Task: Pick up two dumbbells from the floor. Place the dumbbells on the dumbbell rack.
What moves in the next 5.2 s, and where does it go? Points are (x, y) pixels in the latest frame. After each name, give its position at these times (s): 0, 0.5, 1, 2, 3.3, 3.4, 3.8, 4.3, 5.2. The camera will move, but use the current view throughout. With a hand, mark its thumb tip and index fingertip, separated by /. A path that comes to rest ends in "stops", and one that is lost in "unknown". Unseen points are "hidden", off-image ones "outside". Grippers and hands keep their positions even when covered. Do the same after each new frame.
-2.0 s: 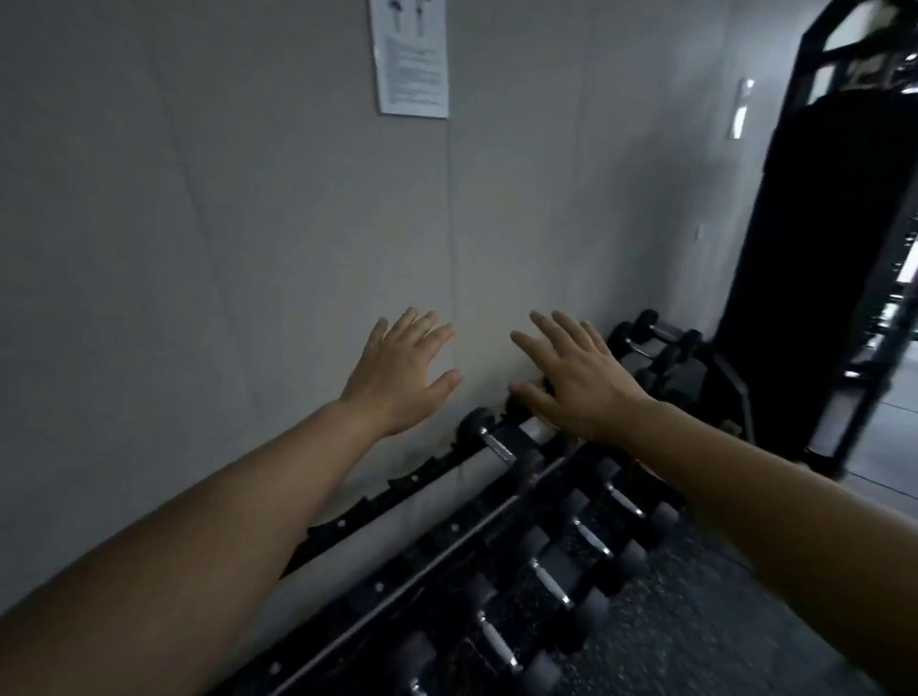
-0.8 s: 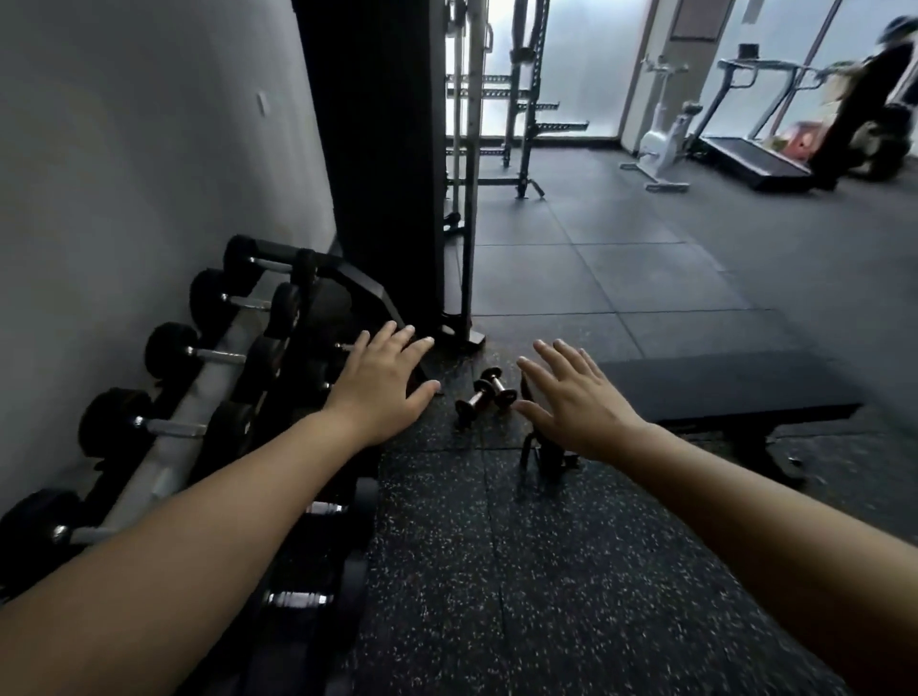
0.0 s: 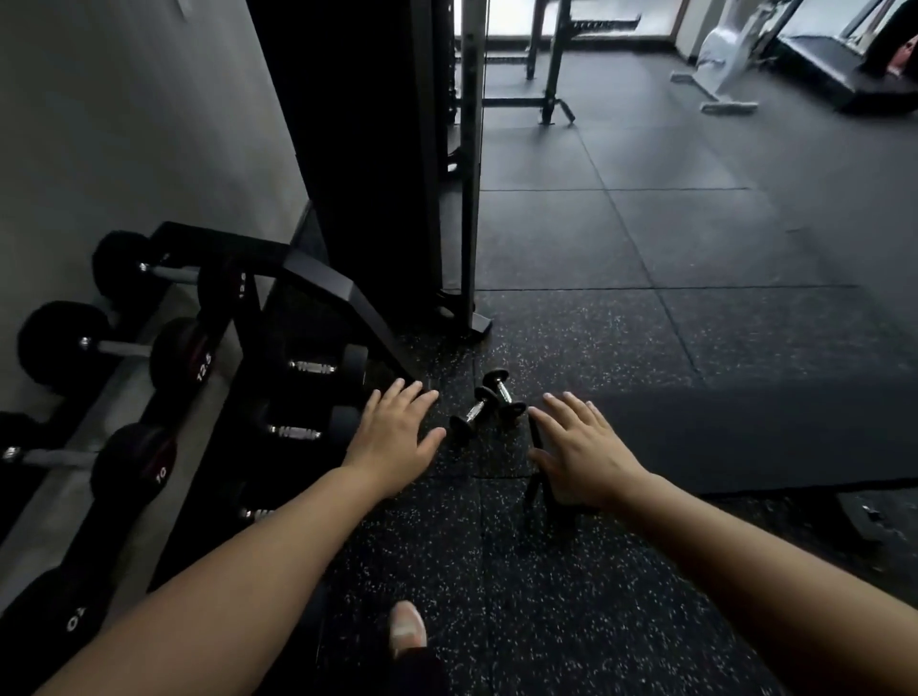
small black dumbbell with chrome handle: (472, 413) (472, 413) (472, 413) (475, 411) (427, 282) (405, 274) (339, 389) outside hidden
small black dumbbell with chrome handle: (503, 393) (503, 393) (503, 393) (502, 393) (470, 254) (453, 245) (367, 302) outside hidden
left hand: (442, 426)/(433, 387) (444, 331)/(440, 314) (469, 336)/(464, 328) (482, 405)/(478, 409) (424, 259)/(420, 272) (404, 248)/(400, 264) (315, 358)/(318, 374) outside unknown
right hand: (530, 448)/(531, 403) (502, 348)/(510, 327) (509, 344)/(513, 335) (497, 387)/(501, 394) (453, 249)/(462, 254) (436, 244)/(443, 245) (342, 312)/(352, 305) outside unknown

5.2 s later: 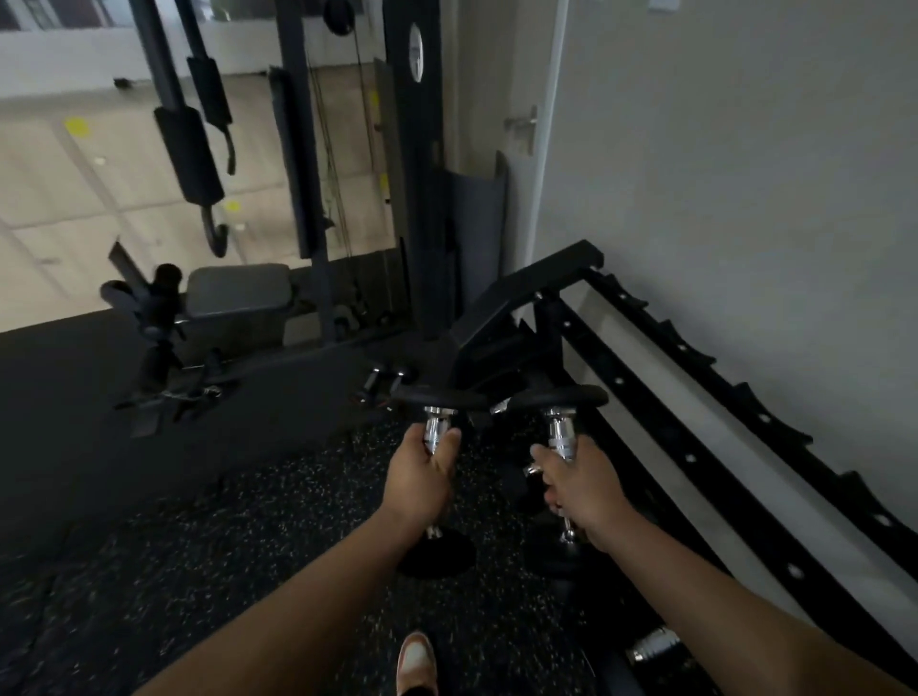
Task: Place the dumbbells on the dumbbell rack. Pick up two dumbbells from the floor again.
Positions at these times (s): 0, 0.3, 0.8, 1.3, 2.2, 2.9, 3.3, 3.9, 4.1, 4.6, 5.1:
small black dumbbell with chrome handle: (436, 476) (446, 358) (526, 286) (577, 293) (594, 303) (595, 293) stops
small black dumbbell with chrome handle: (564, 476) (551, 372) (600, 310) (633, 330) (653, 353) stops
left hand: (453, 428)/(447, 443) (465, 323)/(457, 339) (552, 267)/(542, 276) (602, 283)/(595, 289) (619, 294)/(611, 303) (587, 273)/(585, 279) (474, 252)/(470, 255) (346, 274)/(343, 277) (346, 284)/(343, 285) (362, 355)/(360, 354) (376, 377)/(370, 375)
right hand: (533, 445)/(548, 455) (534, 350)/(547, 361) (590, 293)/(597, 305) (627, 320)/(633, 328) (649, 340)/(660, 353) (623, 303)/(644, 307) (526, 266)/(540, 270) (387, 273)/(402, 275) (380, 291)/(394, 293) (387, 355)/(400, 355) (386, 380)/(397, 381)

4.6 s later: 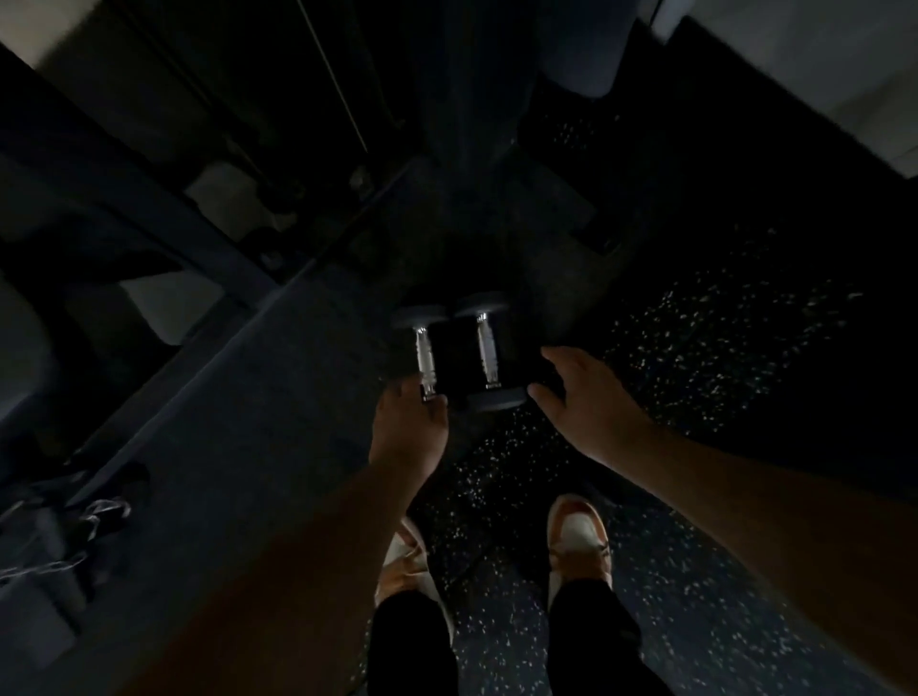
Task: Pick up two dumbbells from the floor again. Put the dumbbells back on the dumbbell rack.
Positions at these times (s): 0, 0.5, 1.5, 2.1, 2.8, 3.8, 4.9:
thicker black dumbbell with chrome handle: (425, 359) (425, 359) (425, 367) (424, 398) outside hidden hidden
thicker black dumbbell with chrome handle: (488, 350) (488, 350) (490, 355) (551, 385) outside hidden hidden
left hand: (437, 395)/(419, 380) (439, 352)/(418, 345) (434, 331)/(421, 342) (435, 359)/(419, 372) (639, 593)/(546, 559) unknown
right hand: (532, 387)/(549, 349) (477, 362)/(494, 344) (471, 330)/(489, 331) (525, 363)/(544, 358) outside unknown

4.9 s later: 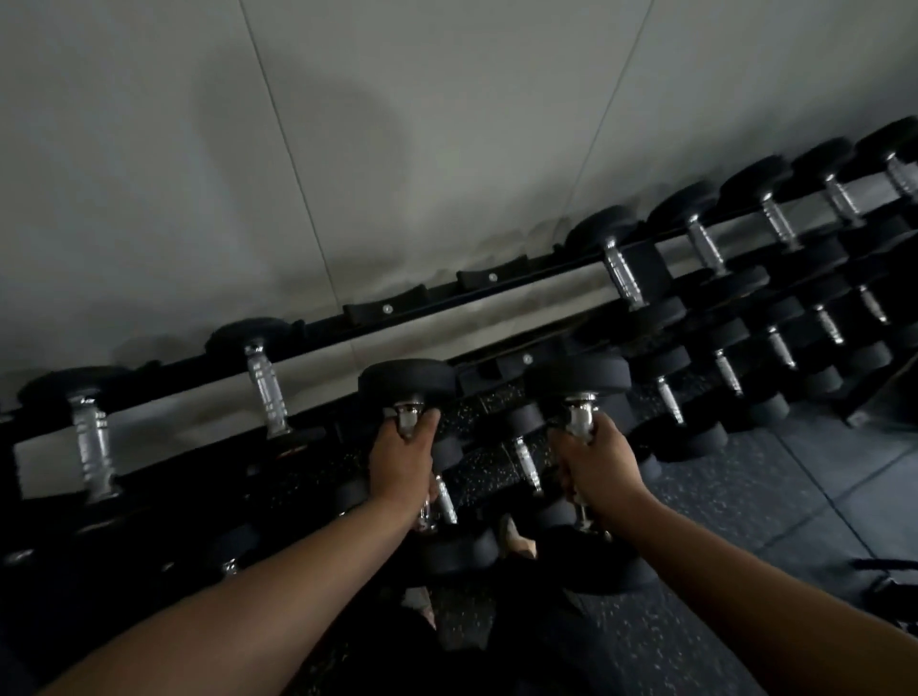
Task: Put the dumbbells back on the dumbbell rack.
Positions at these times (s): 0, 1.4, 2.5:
thicker black dumbbell with chrome handle: (420, 466) (404, 345) (405, 346)
thicker black dumbbell with chrome handle: (584, 466) (522, 303) (521, 311)
left hand: (433, 410)/(424, 432) (404, 302)/(394, 323) (411, 302)/(387, 323)
right hand: (554, 431)/(567, 434) (498, 289)/(507, 289) (499, 296)/(512, 297)

